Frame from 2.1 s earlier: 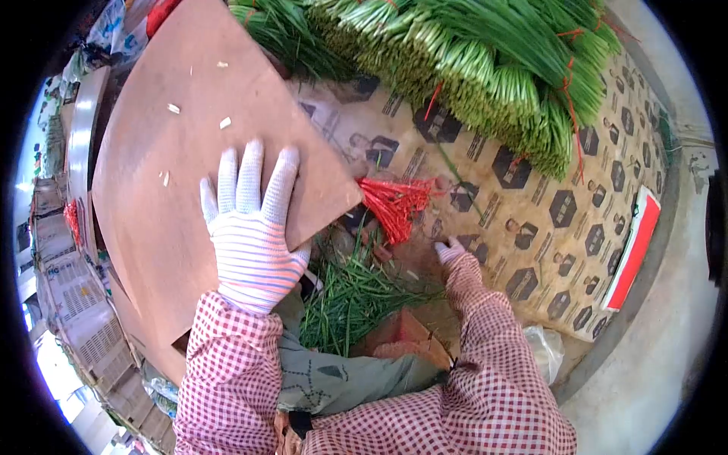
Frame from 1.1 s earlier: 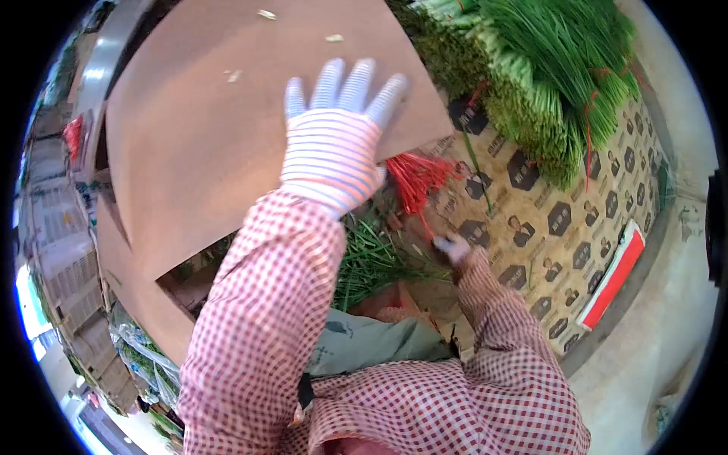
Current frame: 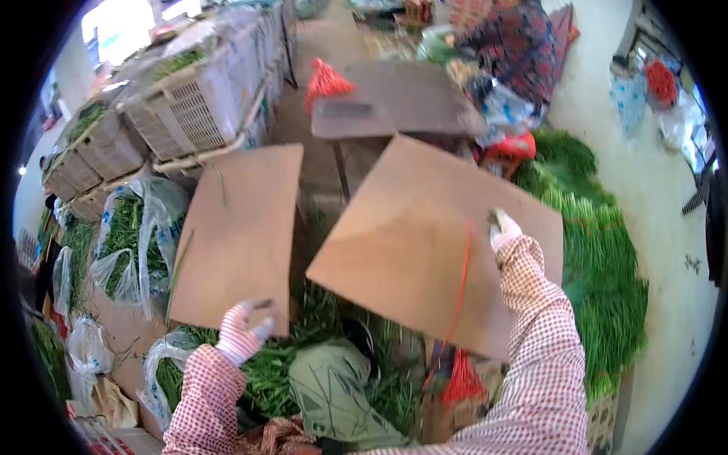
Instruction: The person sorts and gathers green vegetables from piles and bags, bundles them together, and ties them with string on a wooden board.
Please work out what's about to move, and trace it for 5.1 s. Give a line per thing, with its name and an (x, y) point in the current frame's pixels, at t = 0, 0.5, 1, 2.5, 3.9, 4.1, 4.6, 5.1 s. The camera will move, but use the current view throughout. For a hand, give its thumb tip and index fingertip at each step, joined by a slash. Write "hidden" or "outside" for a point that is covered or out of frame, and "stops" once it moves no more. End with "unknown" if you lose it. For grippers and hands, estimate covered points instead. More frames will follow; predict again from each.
red tying string: (461, 293) (404, 333) outside hidden hidden hidden hidden hidden
clear plastic bag of chives with blue print: (173, 375) (173, 375) (173, 375) (187, 418) (173, 435) (174, 435) (177, 433) (180, 432)
left hand: (271, 323)/(270, 305) (247, 433)/(240, 412) outside (200, 450)/outside outside stops
right hand: (482, 224)/(484, 213) (409, 293)/(437, 258) (214, 403)/(215, 390) (211, 434)/(209, 431) (189, 430)/(167, 419) (196, 435)/(181, 419) (205, 427)/(190, 424) (201, 425)/(188, 421)

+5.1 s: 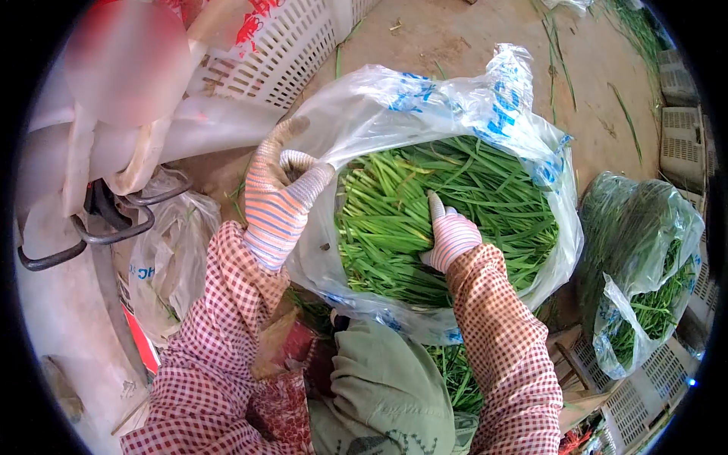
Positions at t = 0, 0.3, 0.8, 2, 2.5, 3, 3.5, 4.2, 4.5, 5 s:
bunch of green chives: (409, 205) (433, 196) (447, 196) (408, 232) (389, 240) (396, 242) (437, 227) (462, 205) (481, 216) (451, 249)
left hand: (326, 172)/(304, 124) (324, 171)/(302, 120) (387, 185)/(386, 189) (384, 203)/(396, 196) (388, 192)/(399, 179) (373, 181)/(385, 184) (378, 181)/(388, 168) (416, 251)/(417, 214) (423, 268)/(424, 228) (424, 210)/(426, 202)
right hand: (426, 255)/(437, 189) (453, 243)/(478, 191) (462, 246)/(486, 192) (425, 244)/(434, 159) (401, 278)/(420, 187) (414, 280)/(411, 206) (455, 239)/(463, 179) (477, 216)/(483, 166) (473, 234)/(494, 187) (442, 263)/(477, 216)

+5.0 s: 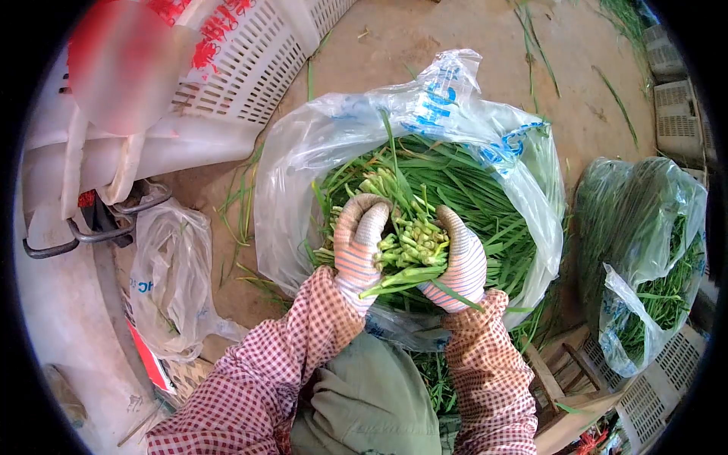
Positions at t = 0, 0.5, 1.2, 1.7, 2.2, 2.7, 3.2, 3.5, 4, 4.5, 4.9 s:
bunch of green chives: (412, 245) (418, 248) (453, 293) (529, 273) (635, 426) hidden outside outside hidden hidden hidden
left hand: (379, 206)/(382, 197) (408, 210)/(417, 182) (504, 248)/(464, 148) (447, 233)/(451, 208) (444, 236)/(447, 205) unknown
right hand: (405, 260)/(438, 208) (408, 284)/(434, 192) (431, 287)/(444, 221) (506, 282)/(533, 245) unknown

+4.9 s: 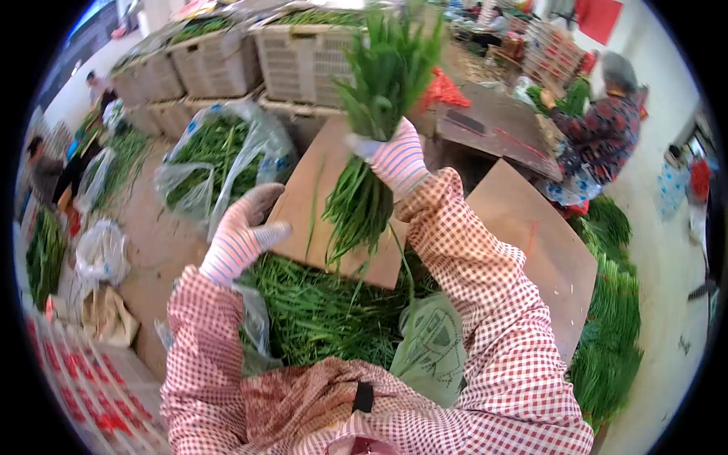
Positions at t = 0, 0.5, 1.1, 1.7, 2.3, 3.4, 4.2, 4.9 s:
bunch of green chives: (378, 131) (334, 239) (338, 339) (307, 390) (304, 384) (319, 384) (324, 376) (332, 386)
left hand: (288, 227)/(279, 187) (290, 244)/(348, 255) (335, 317)/(348, 310) (309, 445)/(309, 412) (316, 440)/(316, 413) (305, 401)/(328, 397) (323, 443)/(329, 408) (332, 435)/(336, 415)
right hand: (342, 149)/(348, 119) (323, 239)/(316, 211) (352, 394)/(328, 385) (389, 340)/(333, 323) (371, 282)/(364, 271) (335, 309)/(331, 302) (284, 303)/(284, 317) (316, 357)/(320, 338)

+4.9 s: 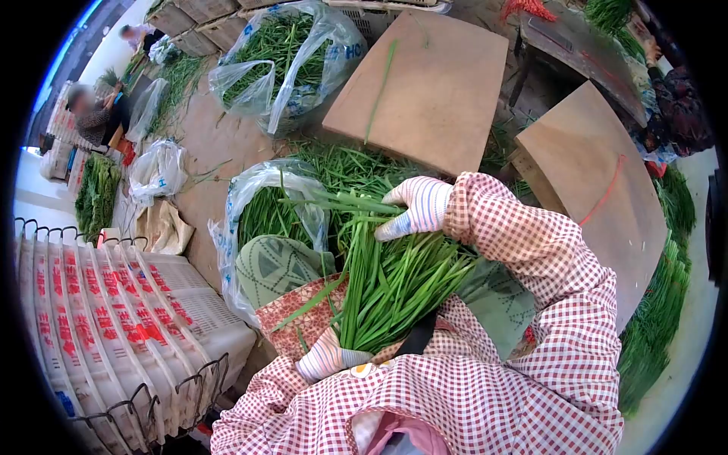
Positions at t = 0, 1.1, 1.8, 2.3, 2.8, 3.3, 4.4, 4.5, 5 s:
bunch of green chives: (389, 284) (378, 274) (300, 289) (329, 287) (333, 281) (342, 281) (375, 267) (384, 275) (393, 285)
left hand: (376, 347)/(385, 323) (371, 348)/(381, 310) (302, 358)/(324, 331) (327, 358)/(342, 330) (348, 359)/(345, 320) (346, 354)/(350, 317) (344, 329)/(331, 285) (348, 342)/(341, 293) (363, 341)/(386, 298)
right hand: (378, 242)/(385, 224) (360, 201)/(355, 201) (415, 209)/(411, 188) (399, 221)/(394, 214) (374, 261)/(371, 216) (370, 258)/(368, 245) (414, 192)/(366, 196) (418, 189)/(371, 197) (405, 195)/(392, 196)

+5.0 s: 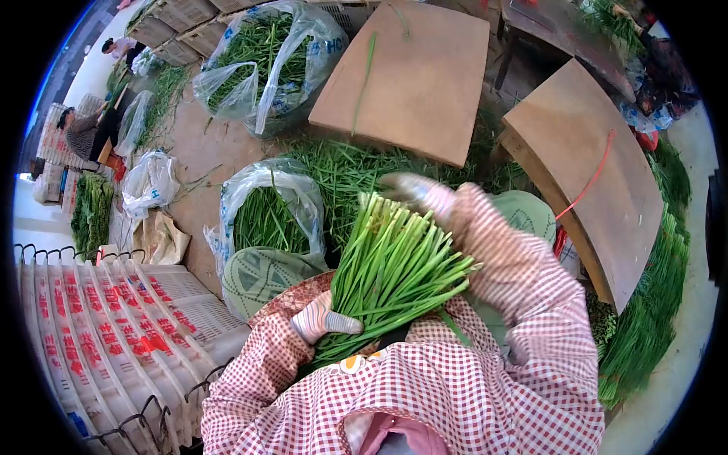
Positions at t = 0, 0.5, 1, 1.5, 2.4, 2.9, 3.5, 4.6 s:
bunch of green chives: (389, 273) (357, 277) (353, 282) (361, 279) (367, 276) (360, 275) (356, 282) (345, 283)
left hand: (362, 332)/(383, 287) (360, 325)/(365, 282) (334, 302)/(358, 294) (338, 300)/(352, 286) (346, 306)/(358, 289) (343, 317)/(348, 290) (351, 327)/(340, 295) (333, 321)/(346, 298)
right hand: (394, 182)/(382, 185) (374, 265)/(377, 215) (372, 229)/(371, 221) (353, 249)/(352, 205) (342, 228)/(339, 222) (383, 155)/(385, 135) (368, 242)/(370, 218) (378, 238)/(381, 220)

